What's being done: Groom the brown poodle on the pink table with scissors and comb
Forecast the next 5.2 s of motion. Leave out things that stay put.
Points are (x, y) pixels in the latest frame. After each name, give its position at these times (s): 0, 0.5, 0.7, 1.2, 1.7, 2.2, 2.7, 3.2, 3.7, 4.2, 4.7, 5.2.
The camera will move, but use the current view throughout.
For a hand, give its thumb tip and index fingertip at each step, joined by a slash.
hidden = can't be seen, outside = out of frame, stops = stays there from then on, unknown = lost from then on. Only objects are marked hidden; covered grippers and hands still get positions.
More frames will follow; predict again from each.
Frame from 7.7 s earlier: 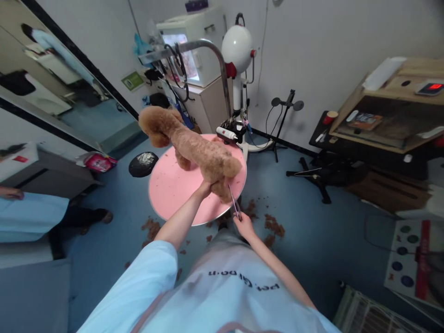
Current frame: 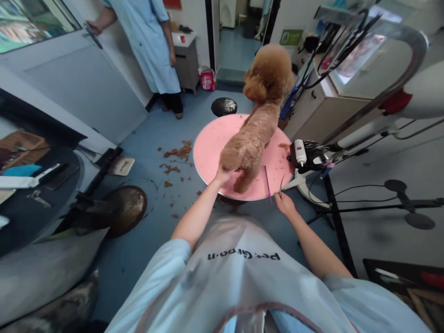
curved silver scissors: (281, 188) (243, 205) (243, 199) (235, 198) (232, 198) (230, 201) (230, 206) (240, 204) (238, 205) (231, 204) (230, 198) (245, 197)
right hand: (273, 196)/(274, 202) (247, 216)/(238, 208) (245, 208)/(238, 202) (236, 206)/(232, 201) (231, 205)/(229, 201) (230, 208)/(226, 204) (231, 215)/(227, 210) (246, 214)/(240, 211) (240, 214)/(236, 211) (228, 213)/(228, 207) (227, 206)/(225, 200) (250, 206)/(241, 202)

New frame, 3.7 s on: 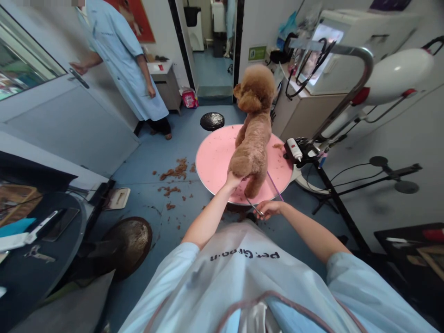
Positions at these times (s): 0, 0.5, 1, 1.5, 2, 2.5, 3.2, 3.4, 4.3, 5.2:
curved silver scissors: (255, 208) (248, 209) (247, 203) (261, 198) (261, 197) (259, 202) (252, 207) (250, 208) (250, 198) (254, 194)
right hand: (260, 216)/(255, 214) (247, 218)/(245, 212) (247, 211)/(243, 206) (268, 206)/(258, 204) (268, 204)/(258, 203) (265, 209)/(257, 207) (258, 219)/(250, 215) (251, 219)/(246, 212) (248, 208)/(245, 203) (255, 201)/(250, 197)

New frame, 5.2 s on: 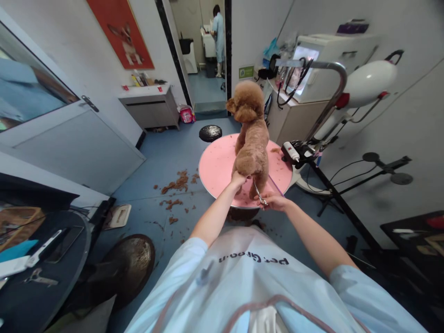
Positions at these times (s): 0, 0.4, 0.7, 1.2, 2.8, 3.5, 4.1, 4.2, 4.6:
purple grooming comb: (275, 187) (275, 187) (275, 187) (275, 187) (286, 144) (287, 159) (271, 153) (266, 146) (267, 155)
curved silver scissors: (259, 194) (257, 196) (255, 198) (277, 206) (299, 160) (298, 177) (289, 153) (285, 145) (283, 149)
brown poodle: (254, 139) (255, 140) (255, 139) (256, 140) (259, 133) (253, 133) (253, 131) (254, 127) (258, 124)
left hand: (251, 172)/(249, 172) (252, 172)/(250, 173) (251, 172)/(250, 174) (250, 178)/(249, 180) (245, 151)/(246, 150) (251, 157)/(253, 161) (238, 149)/(240, 149) (238, 148)/(240, 148) (250, 139)/(251, 142)
right hand: (261, 201)/(256, 198) (255, 201)/(252, 198) (254, 201)/(251, 198) (267, 210)/(269, 216) (281, 162)/(281, 171) (278, 172)/(275, 178) (277, 152)/(277, 163) (278, 148)/(280, 157) (279, 149)/(279, 158)

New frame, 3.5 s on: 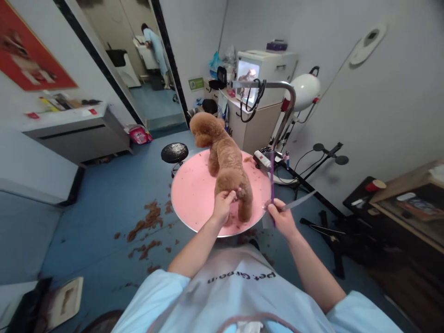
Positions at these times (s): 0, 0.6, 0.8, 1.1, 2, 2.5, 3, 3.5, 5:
purple grooming comb: (272, 185) (253, 178) (245, 170) (248, 177) (242, 202) (258, 202) (255, 198) stops
curved silver scissors: (290, 205) (272, 177) (265, 168) (263, 170) (267, 207) (262, 192) (262, 179) (259, 182) (270, 182)
brown poodle: (228, 161) (228, 158) (229, 155) (233, 153) (231, 165) (230, 166) (226, 169) (225, 171) hidden
left hand: (234, 189)/(237, 191) (217, 182)/(218, 181) (217, 183)/(219, 182) (229, 173)/(230, 175) (237, 157)/(232, 160) (240, 156)/(238, 159) stops
right hand: (270, 205)/(267, 209) (260, 179)/(262, 188) (259, 173)/(262, 180) (259, 173)/(261, 179) (263, 193)/(260, 195) (259, 194)/(263, 201) (289, 178)/(275, 190) (277, 182)/(265, 189) (267, 191)/(268, 196)

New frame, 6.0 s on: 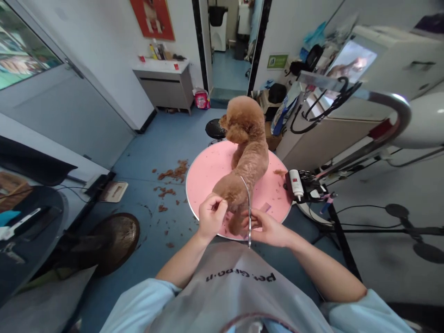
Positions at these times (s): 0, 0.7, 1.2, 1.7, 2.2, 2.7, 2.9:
curved silver scissors: (250, 209) (259, 192) (257, 180) (253, 176) (257, 180) (257, 190) (257, 194)
brown poodle: (249, 163) (238, 157) (232, 156) (231, 161) (235, 157) (245, 159) (247, 158)
right hand: (246, 235)/(243, 220) (277, 212)/(268, 210) (282, 189)/(275, 191) (275, 178)/(271, 181) (277, 188)/(272, 189) (276, 204)/(265, 203) (271, 212)/(262, 208)

